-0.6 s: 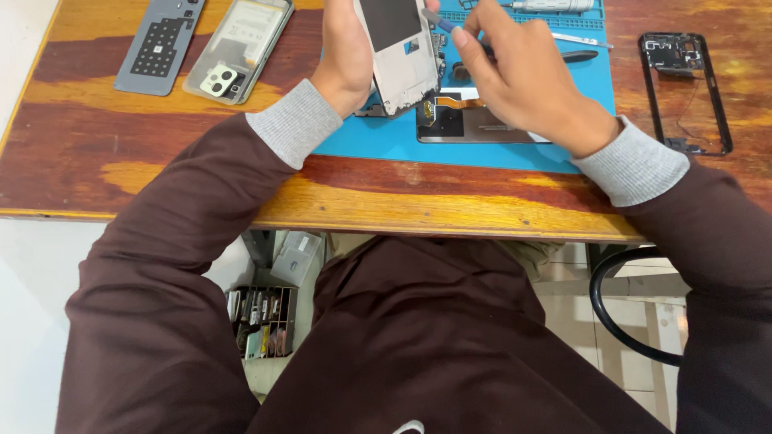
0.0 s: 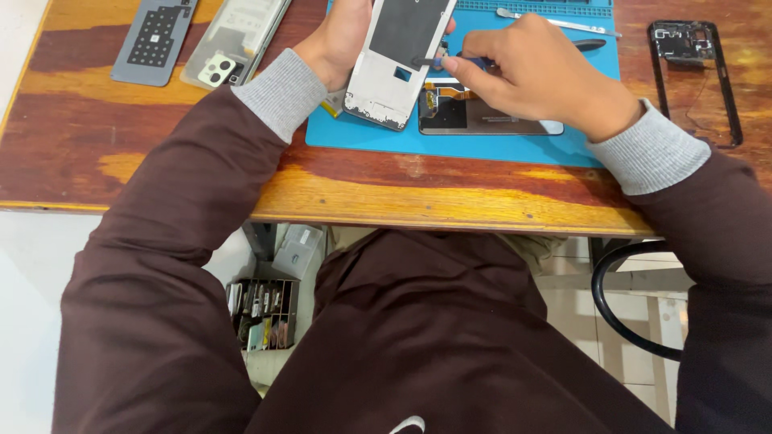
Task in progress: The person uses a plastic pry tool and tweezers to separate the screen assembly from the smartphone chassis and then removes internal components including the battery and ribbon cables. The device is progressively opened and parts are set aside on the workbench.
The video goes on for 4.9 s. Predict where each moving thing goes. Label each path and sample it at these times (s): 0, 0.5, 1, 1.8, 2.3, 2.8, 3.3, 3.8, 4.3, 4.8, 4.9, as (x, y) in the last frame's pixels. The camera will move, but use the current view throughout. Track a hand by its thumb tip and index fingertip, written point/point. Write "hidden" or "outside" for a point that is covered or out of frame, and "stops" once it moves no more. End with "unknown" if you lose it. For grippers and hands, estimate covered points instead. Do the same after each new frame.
silver phone chassis: (397, 51) (399, 51) (398, 52) (404, 46) (406, 48) (406, 44) (407, 41) (413, 42) (416, 50) stops
blue-handled pry tool: (456, 64) (457, 68) (457, 72) (431, 64) (422, 71) (422, 71) (421, 70) (427, 74) (466, 63) (458, 69) (456, 68)
left hand: outside/(446, 16) outside/(447, 21) outside/(449, 24) outside/(450, 12) outside/(445, 4) outside/(444, 2) outside/(445, 5) outside outside/(454, 2) outside/(451, 9) outside/(448, 5)
right hand: (450, 67)/(471, 68) (446, 74)/(472, 76) (445, 79)/(471, 82) (442, 70)/(443, 62) (433, 78)/(455, 84) (434, 78)/(455, 85) (435, 75)/(456, 84) (436, 80)/(458, 85) (458, 75)/(481, 69) (449, 79)/(471, 71) (446, 78)/(470, 64)

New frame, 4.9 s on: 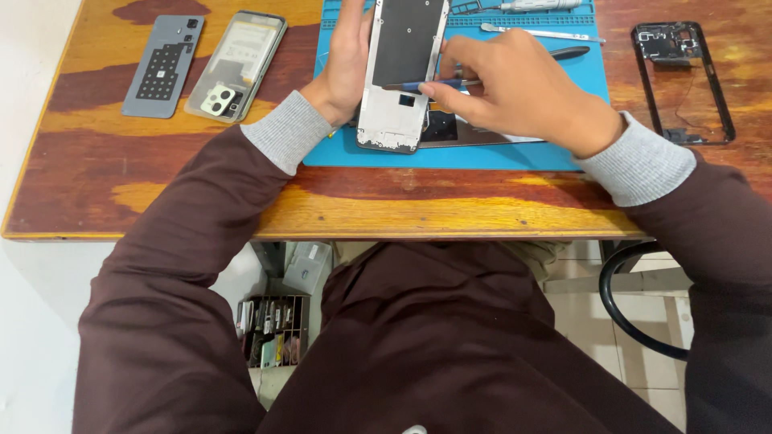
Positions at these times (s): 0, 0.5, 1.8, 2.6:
silver phone chassis: (402, 70) (401, 85) (403, 95) (402, 97)
blue-handled pry tool: (439, 84) (448, 45) hidden hidden
left hand: outside/(430, 25) outside/(447, 39) (391, 8)/(445, 55) (394, 10)/(445, 59)
right hand: (430, 95)/(453, 80) (455, 48)/(464, 39) (477, 31)/(496, 55) (472, 34)/(488, 55)

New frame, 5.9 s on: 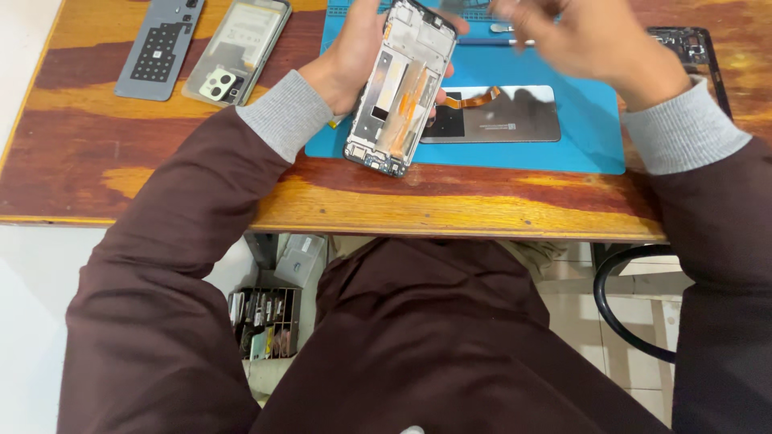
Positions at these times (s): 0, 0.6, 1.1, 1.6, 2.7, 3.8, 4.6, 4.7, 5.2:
silver phone chassis: (401, 88) (399, 104) stops
black cleaning brush: hidden (508, 39) (514, 35) hidden (472, 32) (481, 17) (460, 40) (478, 11) (488, 1)
left hand: outside/(462, 35) outside/(468, 56) outside/(471, 68) outside/(461, 60) outside/(466, 56) outside/(467, 64) stops

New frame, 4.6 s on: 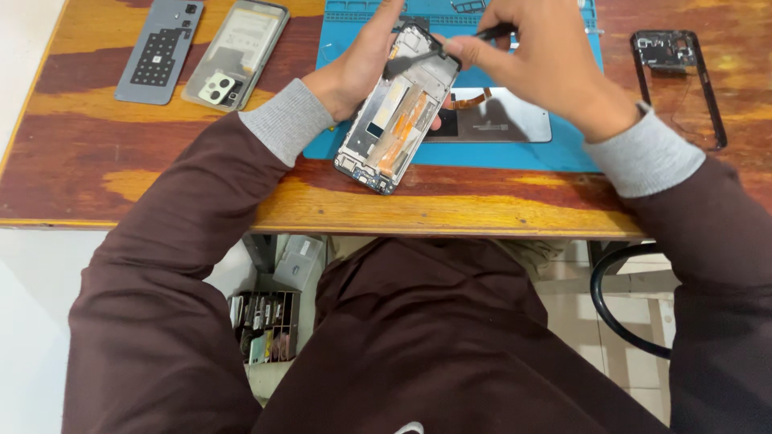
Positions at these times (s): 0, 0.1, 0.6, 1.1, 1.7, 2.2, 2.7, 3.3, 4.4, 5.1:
black cleaning brush: (455, 46) (472, 18) (482, 9) (476, 21) (470, 33) (478, 28) (478, 31) (451, 49) (491, 28) (510, 55)
right hand: (460, 53)/(488, 45) (479, 26)/(496, 17) (490, 17)/(505, 10) unknown

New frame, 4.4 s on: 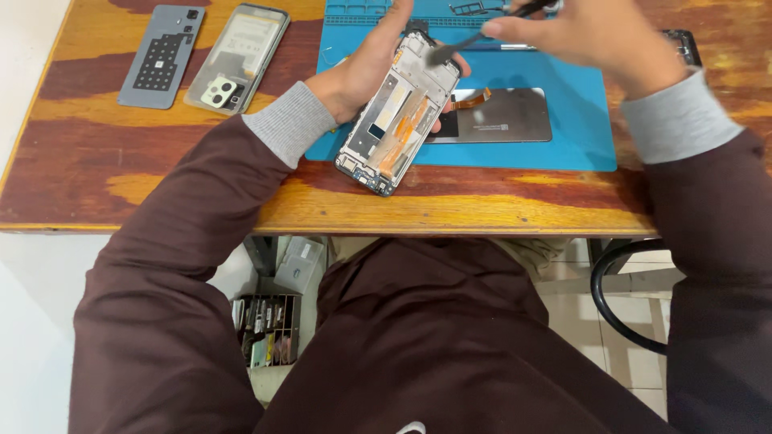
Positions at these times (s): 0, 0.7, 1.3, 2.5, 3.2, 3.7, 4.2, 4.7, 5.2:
black cleaning brush: (493, 28) (513, 55) (477, 58) (494, 30) (420, 109) (423, 116) (433, 100) (436, 95) (441, 139)
left hand: outside/(465, 75) outside/(464, 76) outside/(466, 73) outside/(460, 73) outside/(459, 64) outside/(460, 56) outside/(453, 85) outside/(455, 87) (417, 3)/(459, 69)
right hand: (498, 33)/(517, 9) (511, 58)/(538, 49) (475, 65)/(502, 53) (501, 33)/(513, 22) (440, 117)/(461, 88) (438, 122)/(464, 86) (444, 102)/(475, 79) (452, 97)/(484, 72) (452, 155)/(468, 110)

